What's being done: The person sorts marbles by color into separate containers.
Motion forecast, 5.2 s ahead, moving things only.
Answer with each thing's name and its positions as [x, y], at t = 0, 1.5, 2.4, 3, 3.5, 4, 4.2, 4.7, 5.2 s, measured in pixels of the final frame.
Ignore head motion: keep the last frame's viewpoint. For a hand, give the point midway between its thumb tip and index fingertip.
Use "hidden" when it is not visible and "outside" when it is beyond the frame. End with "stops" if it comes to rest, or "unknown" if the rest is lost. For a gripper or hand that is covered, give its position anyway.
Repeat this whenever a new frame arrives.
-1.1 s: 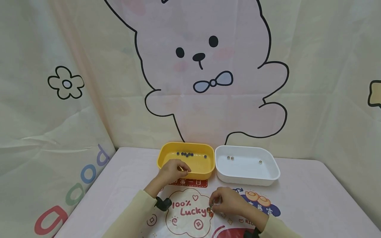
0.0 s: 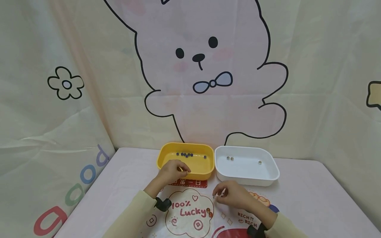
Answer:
clear glass marble: [215, 197] [226, 176] [231, 164] [232, 162] [233, 162] [234, 164] stops
right hand: [217, 200] [228, 178] [234, 167] [235, 164] [236, 164] [237, 166] stops

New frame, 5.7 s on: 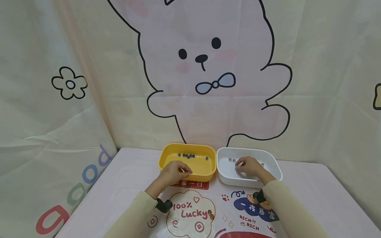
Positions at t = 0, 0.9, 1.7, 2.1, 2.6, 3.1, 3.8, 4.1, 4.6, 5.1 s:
right hand: [240, 169] [237, 168] [240, 173] [236, 179] [227, 192] [219, 206] [214, 217] [213, 219] stops

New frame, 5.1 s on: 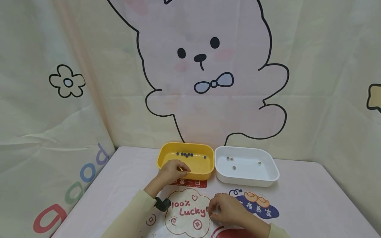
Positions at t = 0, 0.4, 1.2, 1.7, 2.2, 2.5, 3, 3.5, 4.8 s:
orange-red glass marble: [210, 214] [211, 214] [212, 210] [215, 200] [220, 189] [223, 184] [230, 173] [236, 166] [241, 166]
right hand: [211, 219] [212, 220] [215, 213] [217, 202] [222, 192] [225, 187] [232, 175] [239, 169] [244, 167]

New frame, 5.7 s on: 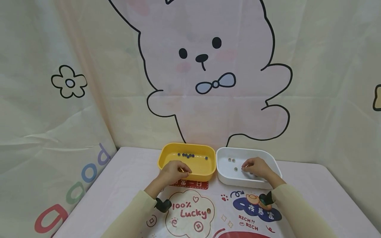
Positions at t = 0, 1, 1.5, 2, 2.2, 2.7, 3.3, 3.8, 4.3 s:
orange-red glass marble: [243, 169] [241, 169] [242, 169] [237, 163] stops
right hand: [246, 170] [245, 171] [245, 171] [245, 170] [246, 168] [246, 168] [240, 170] [228, 181] [218, 192]

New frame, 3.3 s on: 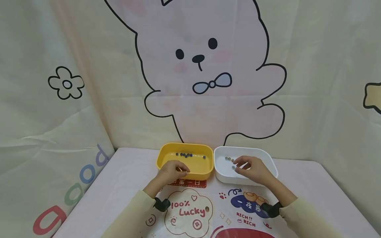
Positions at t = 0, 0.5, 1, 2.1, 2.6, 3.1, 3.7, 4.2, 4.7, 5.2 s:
greenish glass marble: [207, 209] [207, 209] [207, 209] [206, 208] [206, 209] [206, 208] [209, 199] [214, 186] [223, 175] [231, 165]
right hand: [237, 168] [226, 179] [215, 190] [208, 210] [208, 211] [208, 211] [211, 201] [216, 189] [225, 177] [235, 167]

